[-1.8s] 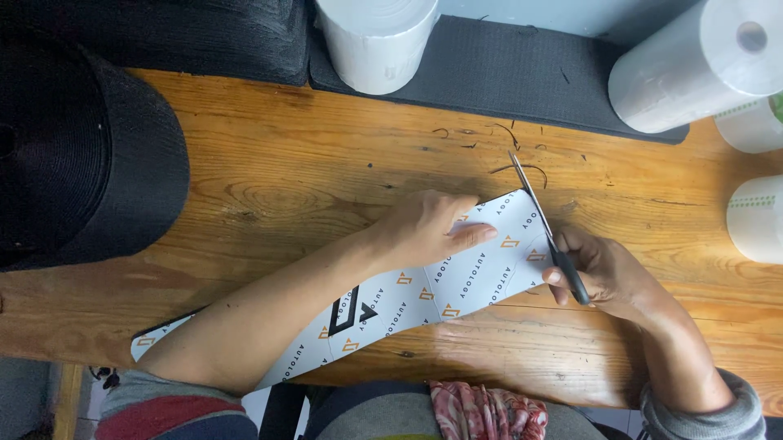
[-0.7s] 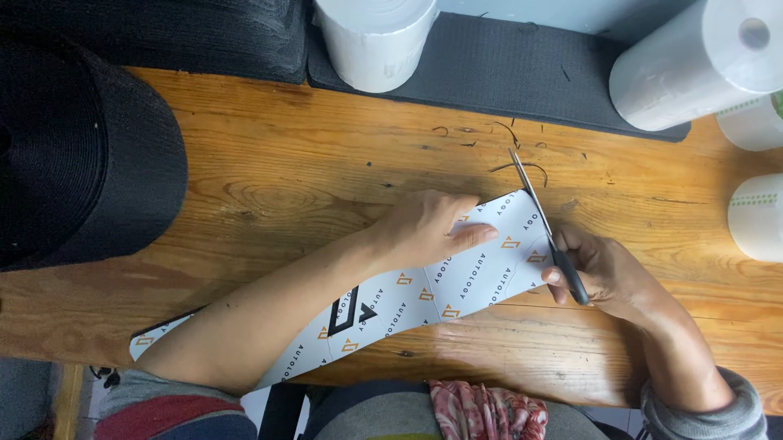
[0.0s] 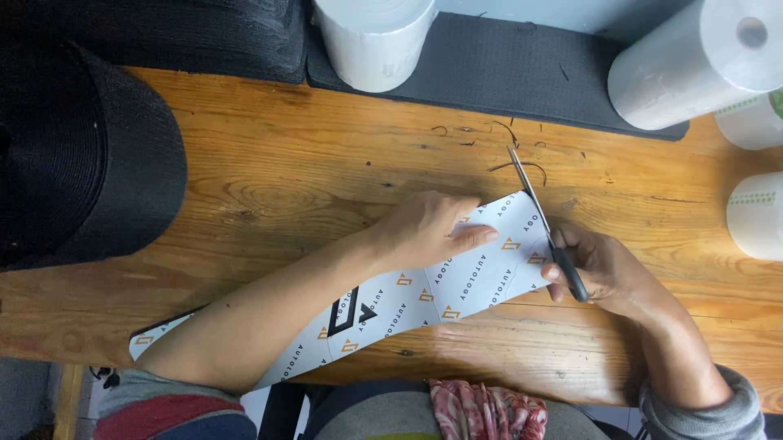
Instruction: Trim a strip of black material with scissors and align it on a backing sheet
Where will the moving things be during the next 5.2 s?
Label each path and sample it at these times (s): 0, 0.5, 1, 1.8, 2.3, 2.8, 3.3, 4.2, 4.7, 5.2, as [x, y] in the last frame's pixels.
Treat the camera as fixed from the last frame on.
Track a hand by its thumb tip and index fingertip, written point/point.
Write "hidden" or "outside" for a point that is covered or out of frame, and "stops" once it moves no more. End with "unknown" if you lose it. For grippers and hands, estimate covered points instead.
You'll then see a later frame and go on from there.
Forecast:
black-handled scissors: [549, 236] [549, 235] [549, 235] [547, 241] [574, 212] [576, 223] [578, 224] [554, 241] stops
right hand: [542, 269]/[555, 268] [541, 271]/[560, 270] [543, 273]/[558, 272] [538, 271]/[552, 272] [563, 248]/[562, 253] [542, 257]/[550, 244] [571, 263]/[573, 254] [558, 292]/[575, 265] [556, 291]/[582, 267] [554, 283]/[569, 269]

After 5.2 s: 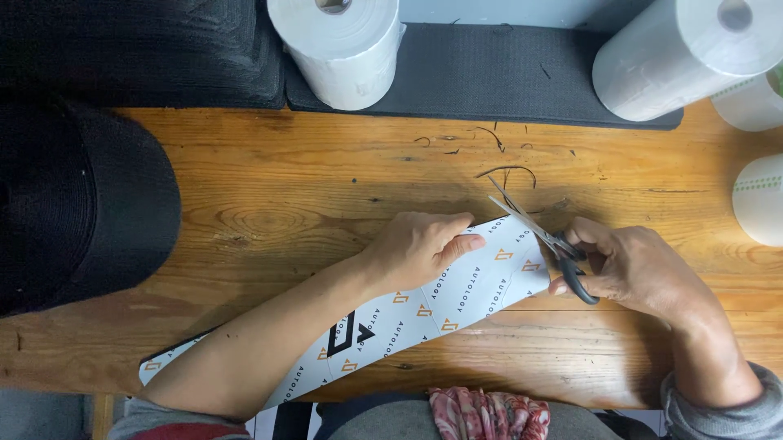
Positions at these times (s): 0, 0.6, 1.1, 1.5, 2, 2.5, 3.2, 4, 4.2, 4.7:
right hand: [553, 287]/[567, 271] [563, 289]/[567, 268] [556, 289]/[575, 261] [556, 289]/[578, 267] [557, 287]/[585, 268] [557, 285]/[587, 264] [555, 284]/[578, 264] [556, 282]/[590, 264] stops

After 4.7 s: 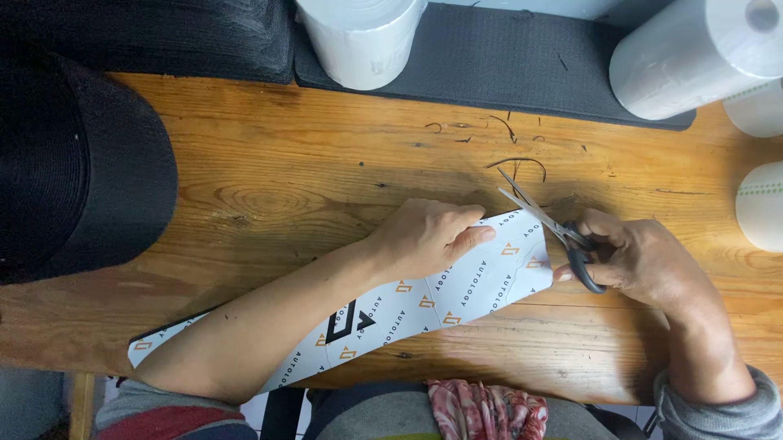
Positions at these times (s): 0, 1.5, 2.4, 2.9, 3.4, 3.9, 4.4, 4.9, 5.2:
black-handled scissors: [555, 229] [557, 228] [575, 226] [565, 235] [564, 234] [558, 234] [562, 231] [626, 182] [621, 185]
right hand: [560, 278]/[594, 259] [562, 274]/[588, 254] [580, 277]/[591, 242] [572, 287]/[588, 253] [571, 287]/[599, 258] [567, 285]/[590, 255] [575, 263]/[584, 261] [594, 221]/[599, 215] [573, 236]/[581, 204]

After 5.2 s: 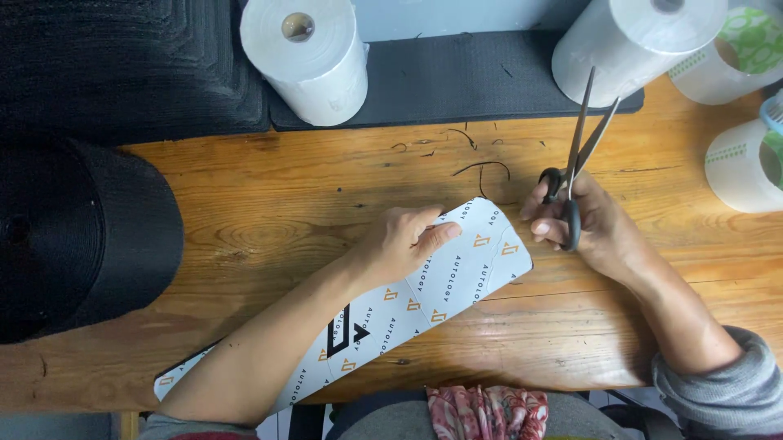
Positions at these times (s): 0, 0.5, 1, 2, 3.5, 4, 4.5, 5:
black strip with white printed backing: [372, 314] [357, 294] [348, 289] [341, 284] stops
black-handled scissors: [570, 174] [535, 194] [533, 168] [489, 215] [490, 208] [492, 208] stops
left hand: [452, 230]/[416, 240] [423, 196]/[401, 209] [405, 182]/[387, 192] [383, 167]/[378, 175] [387, 169]/[381, 176] stops
right hand: [535, 227]/[540, 197] [496, 223]/[510, 199] [486, 191]/[508, 173] [483, 242]/[474, 247] [479, 238]/[480, 246] [481, 238]/[477, 246] [481, 240]/[484, 251] [484, 246]/[496, 251]

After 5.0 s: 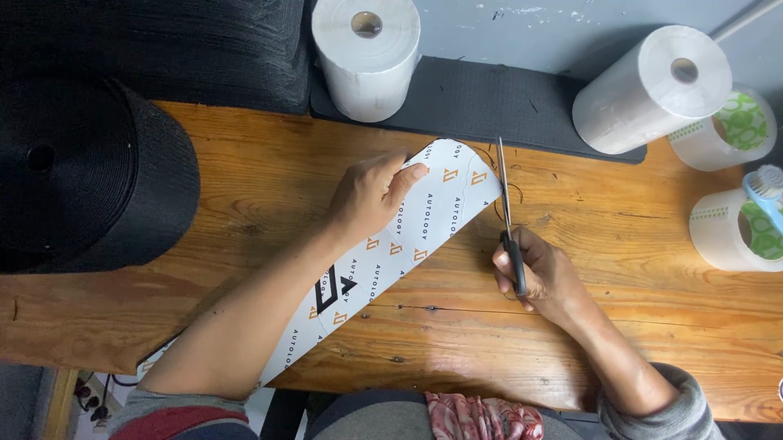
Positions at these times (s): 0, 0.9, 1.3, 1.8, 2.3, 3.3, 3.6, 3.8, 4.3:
right hand: [492, 256]/[500, 264] [501, 261]/[514, 269] [502, 256]/[516, 269] [499, 253]/[487, 260] [491, 250]/[484, 261] [481, 253]/[491, 260] [484, 254]/[493, 262] [484, 254]/[495, 263] [495, 261]/[506, 262]

